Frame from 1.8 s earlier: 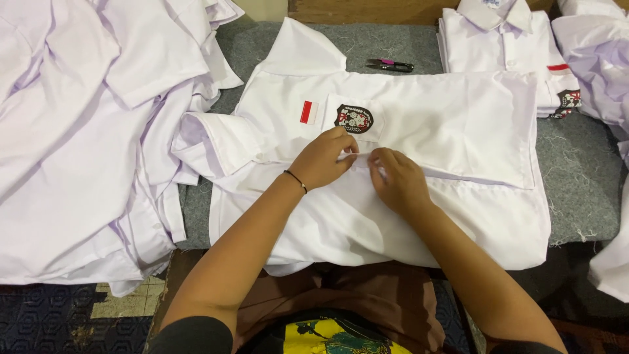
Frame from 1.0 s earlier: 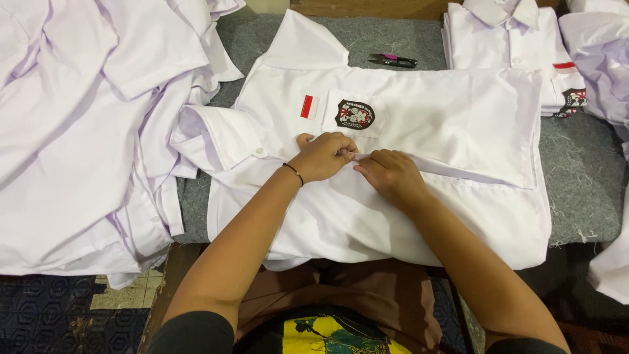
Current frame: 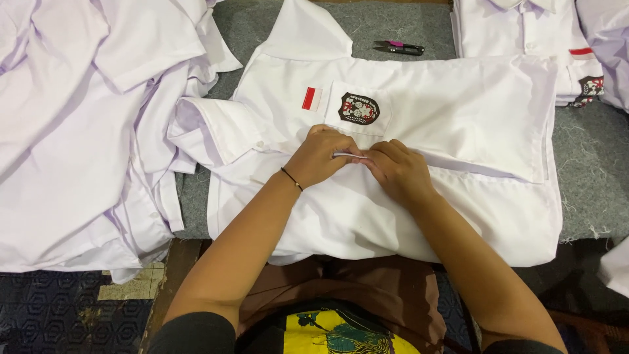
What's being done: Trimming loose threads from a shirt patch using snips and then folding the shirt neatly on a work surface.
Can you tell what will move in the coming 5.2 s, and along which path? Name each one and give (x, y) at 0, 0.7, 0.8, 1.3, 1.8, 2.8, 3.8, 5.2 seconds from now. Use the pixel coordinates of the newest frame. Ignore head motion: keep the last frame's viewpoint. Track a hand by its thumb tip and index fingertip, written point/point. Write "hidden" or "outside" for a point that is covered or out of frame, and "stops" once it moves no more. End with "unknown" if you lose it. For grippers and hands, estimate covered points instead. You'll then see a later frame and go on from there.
left hand: (356, 159)/(356, 156) (360, 158)/(357, 154) (360, 158)/(359, 150) (360, 158)/(355, 157) (359, 157)/(357, 155) (250, 134)/(251, 135) (361, 163)/(361, 158) (412, 163)/(417, 159)
right hand: (363, 159)/(366, 154) (366, 154)/(373, 158) (366, 154)/(372, 157) (367, 154)/(371, 158) (367, 155)/(368, 157) (425, 158)/(425, 156) (454, 166)/(451, 160) (422, 167)/(423, 166)

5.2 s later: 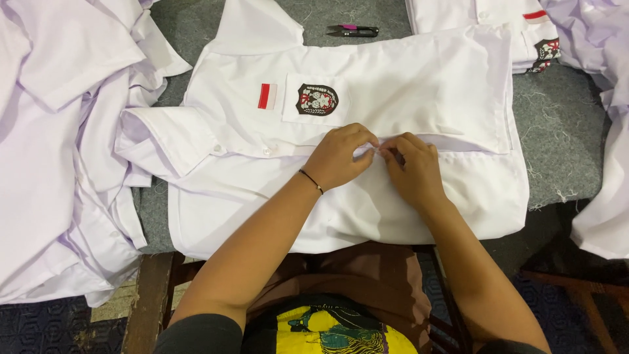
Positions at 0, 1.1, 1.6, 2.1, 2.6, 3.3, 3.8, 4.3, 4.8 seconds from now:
white uniform shirt with crest patch: (344, 123) (336, 115) (335, 110) (336, 114) (344, 110) (347, 112) (343, 126) stops
black and pink thread snips: (354, 30) (351, 27) (358, 32) (412, 115) (407, 146) (402, 146) (427, 131) (550, 124) (548, 129)
left hand: (371, 150)/(375, 145) (371, 144)/(371, 145) (369, 135)/(367, 138) (370, 136)/(370, 136) (375, 139)/(375, 140) (378, 140)/(378, 143) (358, 116)/(361, 124) (278, 216)/(257, 220) (340, 192)/(321, 203)
right hand: (383, 152)/(384, 151) (367, 48)/(362, 27) (369, 38)/(371, 33) (418, 111)/(406, 113) (408, 148)/(409, 139) (400, 148)/(403, 140) (426, 132)/(424, 123) (545, 124)/(553, 122) (449, 135)/(443, 127)

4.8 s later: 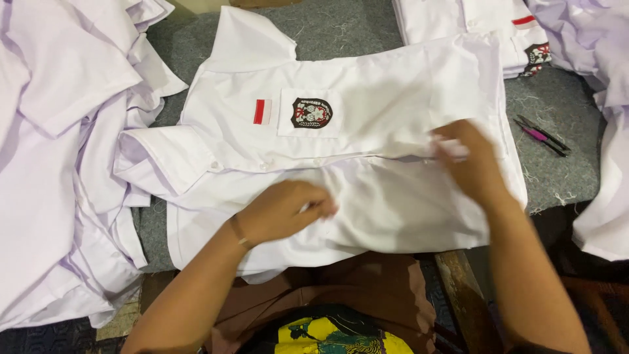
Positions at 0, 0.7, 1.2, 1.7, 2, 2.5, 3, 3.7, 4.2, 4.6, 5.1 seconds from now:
white uniform shirt with crest patch: (337, 141) (343, 125) (340, 130) stops
left hand: (337, 207)/(319, 218) (371, 153)/(371, 147) (367, 152)/(370, 154) (367, 156)/(370, 154) (367, 153)/(370, 152) (368, 153)/(369, 153) (366, 147)/(368, 148) (369, 157)/(367, 158) (369, 155)/(369, 154) (369, 156)/(369, 156) (373, 164)/(371, 156)
right hand: (444, 145)/(437, 137) (376, 169)/(380, 157) (372, 169)/(378, 162) (378, 157)/(379, 155) (385, 151)/(385, 154) (379, 156)/(379, 154) (385, 152)/(387, 156) (373, 170)/(377, 164) (373, 167)/(376, 161) (375, 164)/(379, 160) (378, 165)/(381, 161)

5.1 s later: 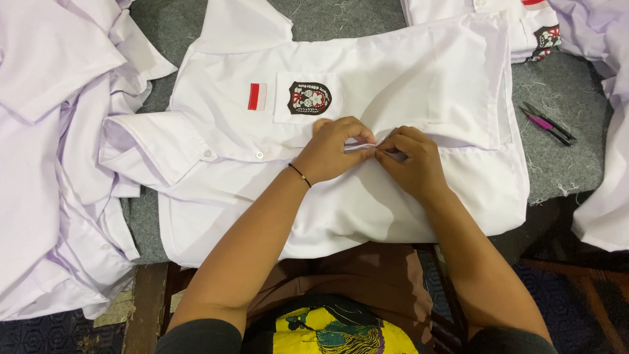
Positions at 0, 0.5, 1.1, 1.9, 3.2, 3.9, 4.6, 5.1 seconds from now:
white uniform shirt with crest patch: (337, 117) (336, 118) (337, 118) (340, 116) (341, 136) (340, 134) stops
left hand: (373, 152)/(371, 144) (372, 149)/(372, 144) (367, 144)/(368, 136) (370, 143)/(369, 145) (220, 167)/(227, 143) (229, 163)/(230, 132) (423, 148)/(426, 137) (428, 140)/(428, 140)
right hand: (377, 153)/(381, 149) (378, 149)/(382, 138) (378, 146)/(381, 147) (379, 147)/(382, 149) (492, 140)/(482, 139) (498, 152)/(490, 136) (435, 154)/(442, 150) (434, 150)/(439, 146)

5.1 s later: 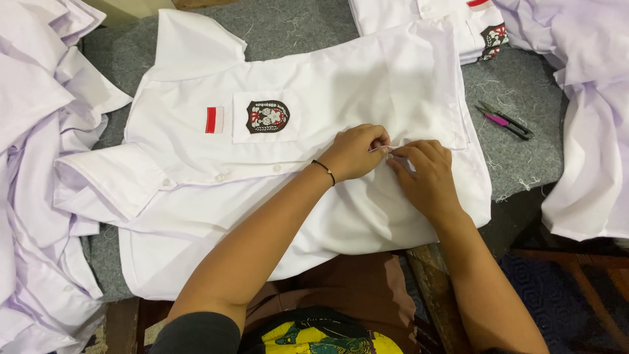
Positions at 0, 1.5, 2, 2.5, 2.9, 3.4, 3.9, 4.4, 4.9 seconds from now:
left hand: (384, 150)/(385, 150) (386, 159)/(387, 157) (380, 159)/(388, 158) (378, 156)/(390, 146) (374, 156)/(390, 142) (377, 159)/(378, 158) (364, 156)/(382, 160) (366, 172)/(380, 166) (350, 175)/(367, 167)
right hand: (391, 160)/(395, 155) (391, 156)/(397, 156) (393, 157)/(397, 158) (395, 155)/(399, 159) (393, 156)/(393, 157) (396, 153)/(392, 163) (398, 156)/(395, 170) (411, 165)/(412, 159) (451, 138)/(467, 148)

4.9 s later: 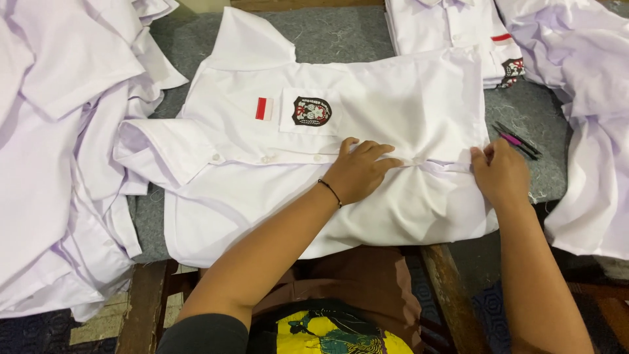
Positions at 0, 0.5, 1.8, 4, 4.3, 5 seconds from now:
white uniform shirt with crest patch: (332, 145) (333, 145) (334, 146) (351, 153) (359, 151) (352, 147)
left hand: (382, 170)/(398, 164) (383, 170)/(397, 165) (381, 169)/(395, 165) (179, 247)/(184, 243) (148, 189)/(132, 169) (144, 152)/(149, 134)
right hand: (475, 148)/(488, 159) (497, 139)/(502, 149) (492, 145)/(502, 158) unknown

